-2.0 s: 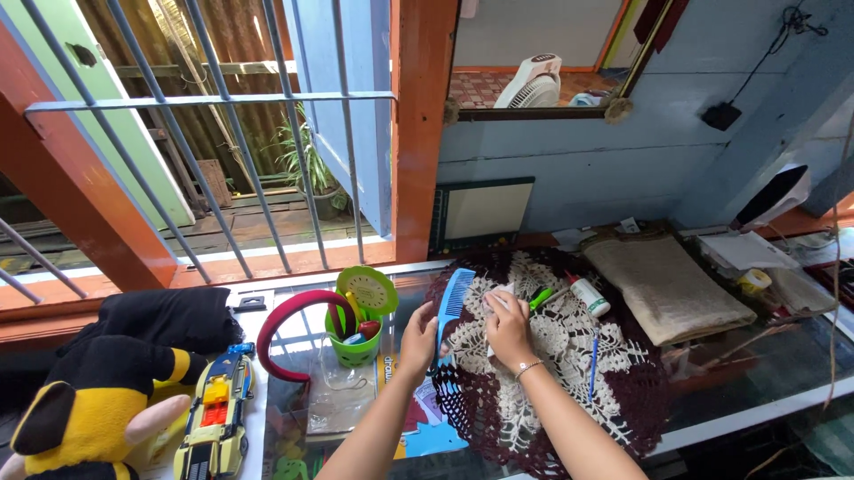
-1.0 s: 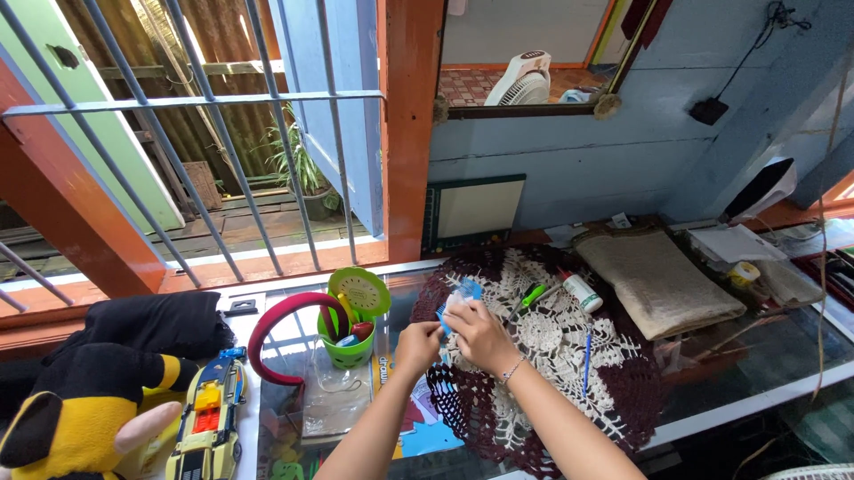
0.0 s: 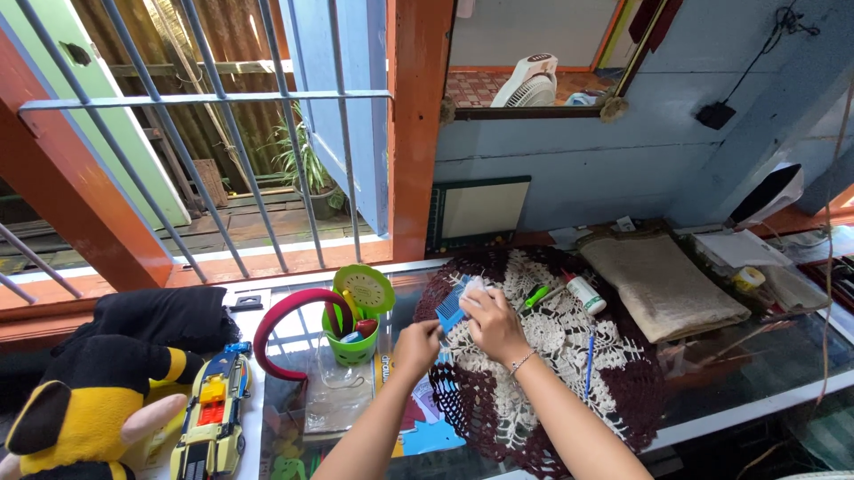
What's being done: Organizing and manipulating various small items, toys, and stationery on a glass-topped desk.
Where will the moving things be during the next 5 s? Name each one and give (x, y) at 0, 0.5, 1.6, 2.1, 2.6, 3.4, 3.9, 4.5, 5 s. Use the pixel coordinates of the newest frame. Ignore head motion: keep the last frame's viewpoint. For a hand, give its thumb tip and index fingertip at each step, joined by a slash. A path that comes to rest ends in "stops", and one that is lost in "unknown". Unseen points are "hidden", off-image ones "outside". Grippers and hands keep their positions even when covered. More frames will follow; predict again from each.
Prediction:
blue comb: (454, 305) (454, 308) (456, 307) (448, 314) (451, 293) (377, 283) (365, 294) (366, 293) (373, 301)
pink checked cloth: (476, 289) (481, 281) (490, 286) (531, 311) (525, 324) stops
green round hand mirror: (363, 289) (363, 289) (363, 289) (363, 289) (363, 289) (363, 289) (363, 289) (367, 282) (382, 292)
left hand: (440, 329)/(439, 321) (444, 327)/(442, 320) (438, 332)/(439, 324) (426, 338)/(426, 333) (438, 331)/(433, 318) (347, 328)/(349, 297) (349, 325)/(349, 301) (351, 326)/(346, 302) (356, 323)/(351, 309)
right hand: (474, 318)/(463, 302) (478, 307)/(466, 291) (485, 310)/(476, 296) (497, 309)/(492, 291) (469, 280)/(472, 269) (386, 280)/(393, 263) (369, 291)/(373, 278) (363, 288)/(369, 267) (367, 298)/(368, 275)

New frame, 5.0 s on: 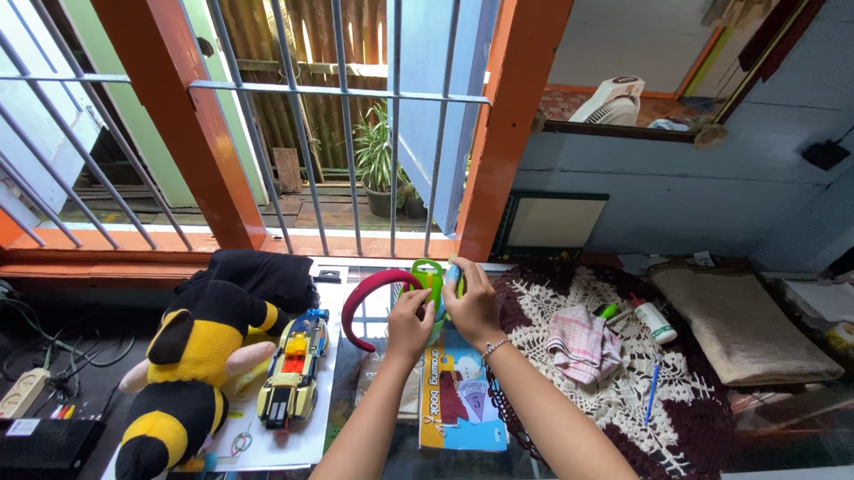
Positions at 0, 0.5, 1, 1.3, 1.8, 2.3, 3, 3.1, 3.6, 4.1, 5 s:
blue pen: (651, 392) (651, 392) (651, 392) (651, 392) (651, 392) (656, 373) (632, 341) (623, 330) (570, 294) (479, 296) (491, 286)
left hand: (432, 304)/(429, 290) (441, 313)/(443, 298) (508, 341)/(516, 320) (549, 346)/(551, 318) (614, 379)/(631, 372) (625, 388)/(639, 382) (604, 366)/(611, 351) (602, 352)/(605, 338) (550, 326)/(555, 304) (445, 322)/(443, 312) (448, 315)/(451, 304)
right hand: (451, 281)/(455, 259) (452, 290)/(462, 261) (524, 304)/(526, 285) (565, 325)/(571, 301) (640, 373)/(644, 357) (646, 391)/(659, 387) (623, 359)/(626, 356) (608, 352)/(612, 342) (555, 318)/(549, 316) (476, 298)/(477, 292) (482, 292)/(486, 288)

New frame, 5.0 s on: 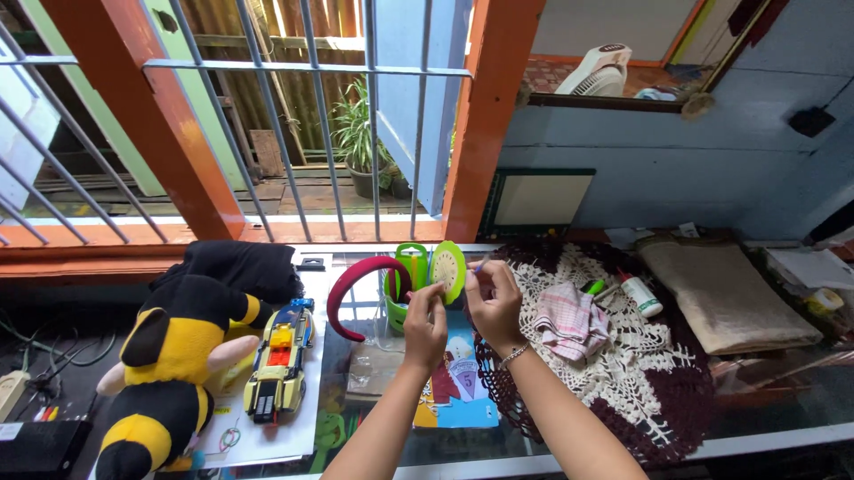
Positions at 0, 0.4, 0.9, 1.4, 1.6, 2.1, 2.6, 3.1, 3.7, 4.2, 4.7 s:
blue pen: (478, 268) (447, 274) (416, 287) (429, 284) (430, 279) hidden hidden hidden hidden hidden hidden
green plastic basket: (406, 307) (406, 307) (406, 307) (406, 307) (406, 307) (409, 299) (409, 286) (403, 264) stops
green round hand mirror: (447, 272) (437, 225) stops
left hand: (436, 298)/(439, 287) (390, 298)/(392, 290) (408, 309)/(405, 296) (424, 296)/(425, 274) (410, 299)/(407, 277) (399, 297)/(391, 281) (395, 274)/(386, 260) (392, 250)/(380, 236) (429, 264)/(423, 252) (507, 295)/(512, 278) (539, 326)/(546, 305)
right hand: (469, 274)/(473, 270) (445, 278)/(447, 273) (416, 296)/(419, 283) (440, 280)/(443, 272) (430, 289)/(436, 271) (413, 303)/(422, 273) (409, 276)/(417, 258) (404, 252)/(411, 237) (446, 256)/(446, 245) (532, 285)/(535, 269) (572, 325)/(579, 303)

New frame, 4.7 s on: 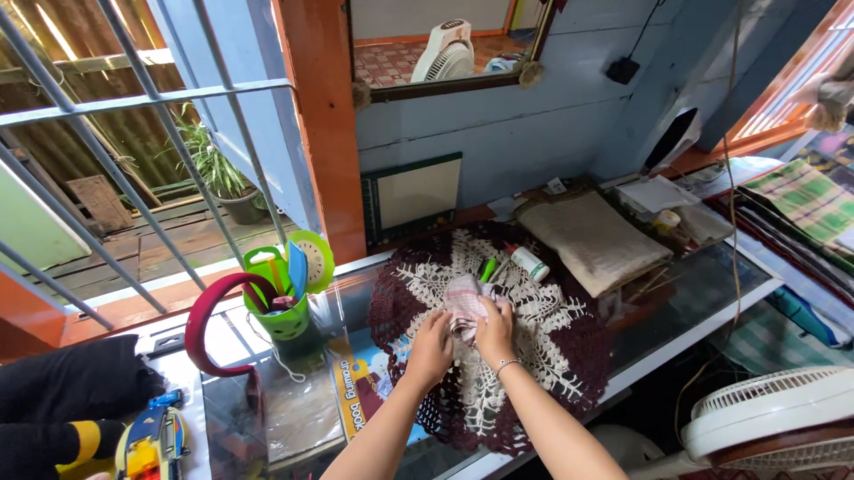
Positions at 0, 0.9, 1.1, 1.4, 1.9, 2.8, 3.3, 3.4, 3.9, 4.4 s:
pink checked cloth: (466, 304) (411, 308) (413, 321) stops
dark cosmetic pencil: hidden (474, 278) (474, 278) (474, 278) (475, 278) (380, 288) (266, 310) (266, 308) (277, 307) hidden
left hand: (447, 337)/(448, 313) (450, 311)/(453, 294) (461, 312)/(466, 289) (458, 315)/(458, 294) (451, 316)/(458, 297) (366, 323)/(355, 303) (254, 352)/(239, 323) (257, 349)/(240, 319) (284, 336)/(274, 310) (322, 344)/(312, 315)
right hand: (479, 321)/(480, 297) (479, 305)/(478, 292) (481, 309)/(480, 293) (474, 308)/(467, 292) (476, 306)/(478, 307) (382, 269)/(388, 275) (270, 299)/(279, 294) (265, 300)/(276, 296) (281, 314)/(281, 301) (319, 312)/(310, 295)

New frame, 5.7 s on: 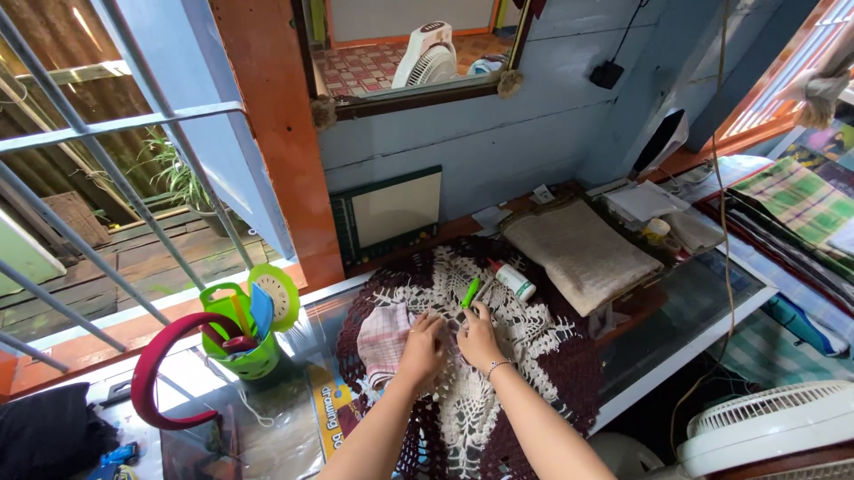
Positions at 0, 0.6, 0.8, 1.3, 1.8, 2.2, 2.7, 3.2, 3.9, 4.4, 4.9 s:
bright green tube: (471, 293) (461, 289) (438, 298) (410, 313) (410, 322) (341, 343) (220, 352) hidden hidden hidden hidden
left hand: (438, 345)/(442, 319) (434, 340)/(441, 320) (433, 336)/(438, 319) (409, 310)/(404, 300) (413, 334)/(410, 317) (344, 359)/(324, 334) (211, 371)/(188, 353) (222, 364)/(207, 344) (371, 356)/(359, 330) (451, 339)/(449, 317) (450, 349)/(455, 321)
right hand: (463, 328)/(463, 309) (461, 326)/(468, 299) (457, 338)/(456, 308) (446, 345)/(438, 331) (437, 343)/(438, 336) (402, 348)/(404, 325) (254, 361)/(240, 353) (250, 364)/(232, 349) (402, 337)/(388, 312) (474, 329)/(471, 309) (483, 326)/(478, 305)

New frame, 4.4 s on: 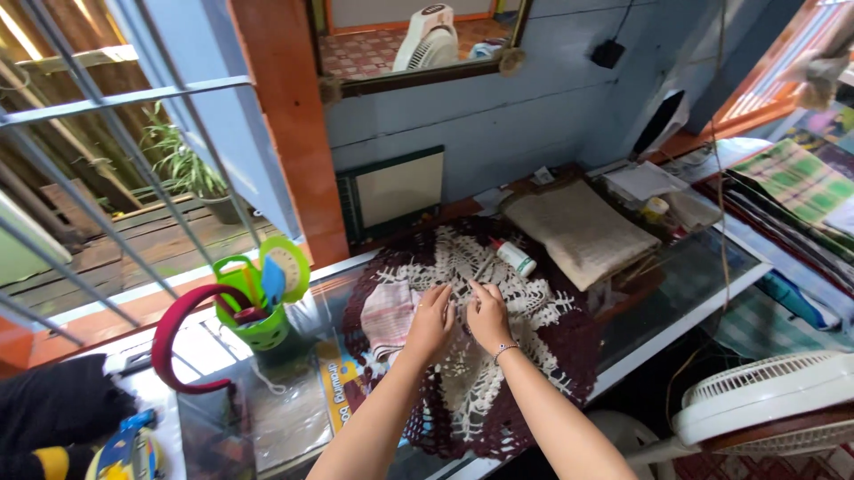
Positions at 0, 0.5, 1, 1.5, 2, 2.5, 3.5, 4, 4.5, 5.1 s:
thin pale cosmetic stick: (483, 268) (483, 268) (483, 266) (484, 274) (423, 281) (315, 313) (280, 328) hidden hidden hidden
left hand: (452, 306)/(449, 286) (451, 318)/(455, 292) (448, 317)/(453, 289) (450, 317)/(454, 290) (409, 310)/(409, 298) (294, 346)/(287, 334) (258, 365)/(246, 341) (354, 331)/(354, 308) (398, 304)/(398, 281) (396, 296)/(395, 279)
right hand: (474, 298)/(470, 279) (482, 297)/(476, 277) (474, 296)/(471, 280) (496, 286)/(497, 282) (433, 276)/(434, 274) (314, 306)/(320, 306) (261, 319)/(260, 309) (375, 293)/(371, 285) (424, 284)/(423, 271) (413, 274)/(409, 264)

